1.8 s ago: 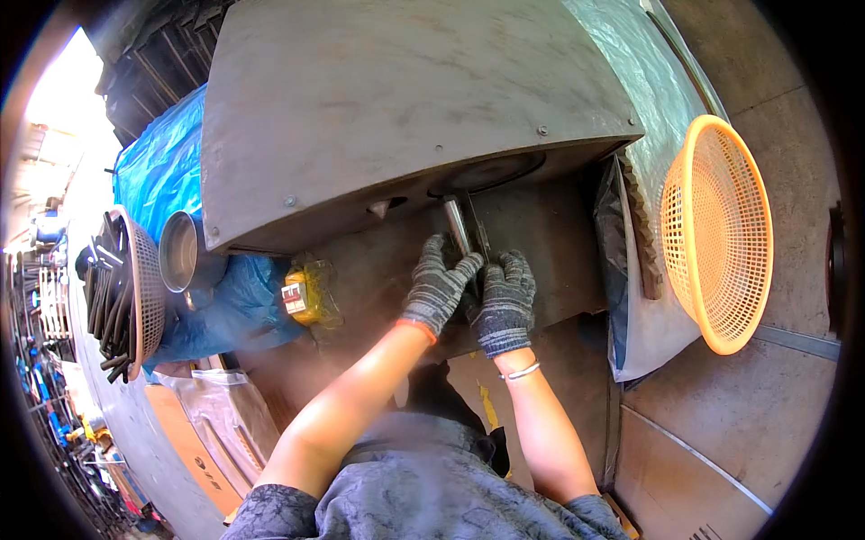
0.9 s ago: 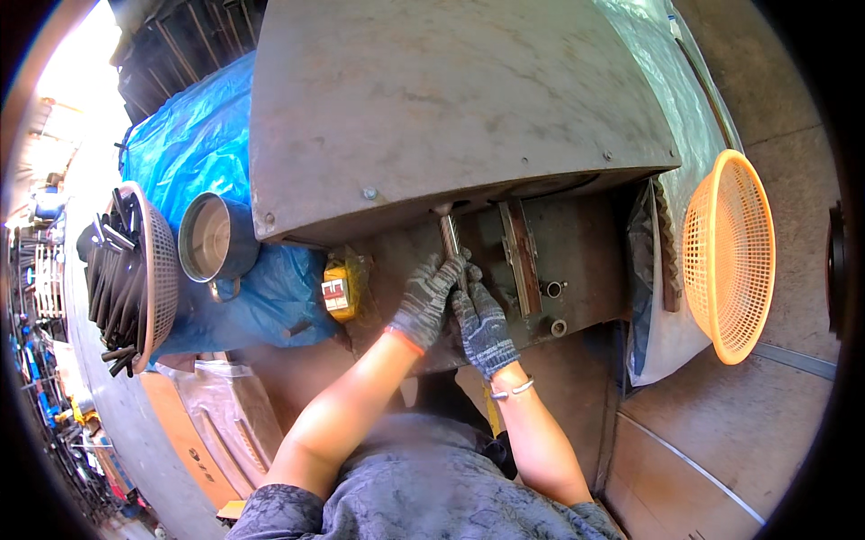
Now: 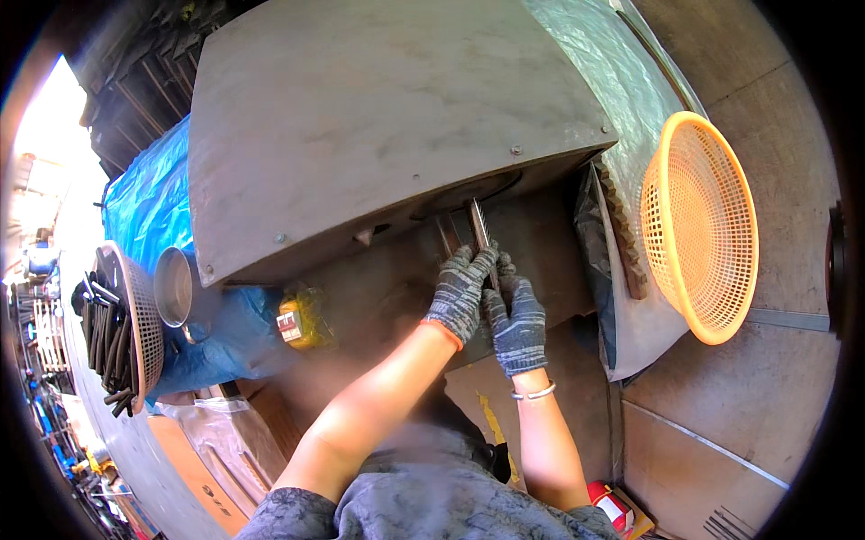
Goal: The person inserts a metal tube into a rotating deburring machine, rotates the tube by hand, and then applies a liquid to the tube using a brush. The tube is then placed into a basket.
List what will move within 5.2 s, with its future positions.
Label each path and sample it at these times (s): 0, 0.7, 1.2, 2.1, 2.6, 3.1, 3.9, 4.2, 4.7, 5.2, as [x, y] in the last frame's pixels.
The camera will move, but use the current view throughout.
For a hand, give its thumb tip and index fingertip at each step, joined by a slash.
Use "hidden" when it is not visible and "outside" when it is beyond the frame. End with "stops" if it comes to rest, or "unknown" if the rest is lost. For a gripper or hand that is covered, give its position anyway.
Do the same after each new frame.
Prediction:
dark metal tube: [484, 240] [484, 233] [485, 241] [481, 232] [461, 310] [422, 327] [413, 336] [417, 344] [299, 339] [223, 435]
left hand: [495, 251]/[499, 251] [489, 240]/[496, 241] [490, 248]/[496, 243] [485, 235]/[491, 232] [454, 290]/[455, 264] [408, 308]/[406, 283] [403, 318]/[402, 293] [412, 321]/[413, 295] [314, 355]/[310, 322] [225, 438]/[225, 428]
right hand: [491, 292]/[501, 269] [492, 270]/[498, 253] [497, 291]/[503, 267] [495, 272]/[490, 278] [466, 354]/[471, 335] [440, 372]/[443, 361] [431, 376]/[426, 372] [434, 383]/[423, 378] [387, 387]/[382, 375] [214, 377]/[201, 365]

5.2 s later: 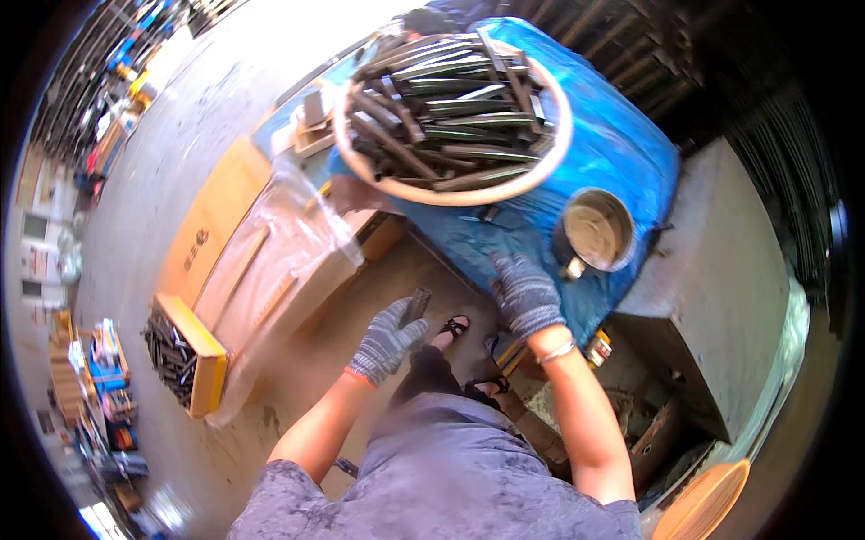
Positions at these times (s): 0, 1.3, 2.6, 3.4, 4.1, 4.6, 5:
dark metal tube: [414, 312] [518, 307] [543, 317] [533, 316] [549, 313] [552, 313] [556, 309]
small dark plug with blue ring: hidden [554, 328] [523, 379] [520, 369] [527, 368] [534, 366] [540, 364]
left hand: [423, 322]/[418, 307] [504, 324]/[532, 289] [565, 275]/[567, 270] [543, 276]/[555, 287] [553, 278]/[570, 287] [558, 284]/[568, 290] [558, 289]/[571, 291]
right hand: [497, 284]/[496, 258] [556, 340]/[565, 318] [525, 388]/[561, 355] [521, 375]/[536, 354] [526, 375]/[540, 355] [534, 371]/[546, 353] [543, 366]/[548, 352]

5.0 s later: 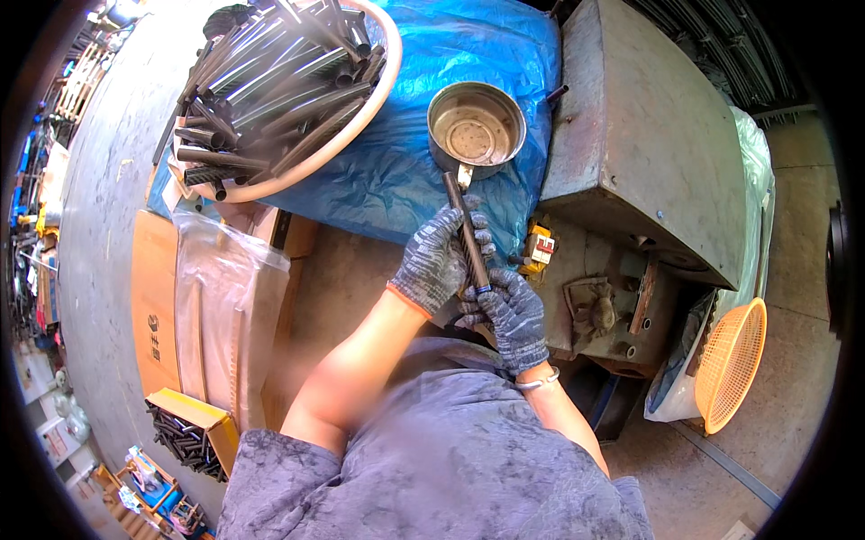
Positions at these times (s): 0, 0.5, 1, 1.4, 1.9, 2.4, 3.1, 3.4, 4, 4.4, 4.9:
left hand: [457, 209]/[476, 203] [468, 213]/[478, 205] [465, 214]/[480, 207] [465, 215]/[482, 212] [466, 214]/[478, 210] [481, 222]/[470, 214] [493, 228]/[471, 212] [493, 228]/[468, 211] [463, 225]/[474, 218] [463, 224]/[472, 221] [475, 225]/[480, 223]
right hand: [481, 295]/[483, 277] [477, 295]/[475, 280] [473, 299]/[477, 280] [471, 301]/[482, 281] [475, 296]/[475, 281] [482, 293]/[473, 279] [476, 295]/[465, 282] [477, 294]/[465, 281] [478, 298]/[491, 274] [478, 299]/[488, 276] [477, 301]/[486, 281]

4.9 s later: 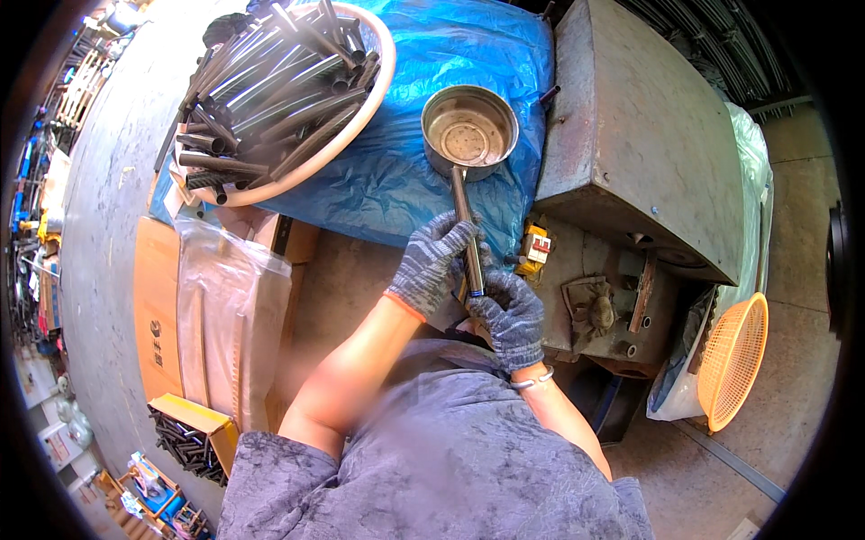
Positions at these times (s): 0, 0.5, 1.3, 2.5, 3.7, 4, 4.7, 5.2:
dark metal tube: [468, 229] [467, 232] [464, 236] [458, 238] [406, 245] [539, 280] [635, 283] [632, 278]
small dark plug with blue ring: [477, 293] [478, 292] [468, 301] [461, 300] [463, 245] [482, 249] [524, 259] [524, 259]
left hand: [470, 225]/[476, 224] [474, 227]/[474, 227] [454, 224]/[479, 222] [444, 223]/[476, 224] [402, 264]/[391, 229] [544, 282]/[543, 252] [633, 300]/[619, 275] [632, 300]/[628, 284]
right hand: [474, 301]/[483, 281] [473, 302]/[481, 279] [470, 308]/[481, 291] [467, 307]/[478, 292] [477, 240]/[471, 226] [541, 318]/[548, 300] [628, 315]/[637, 308] [627, 321]/[636, 311]

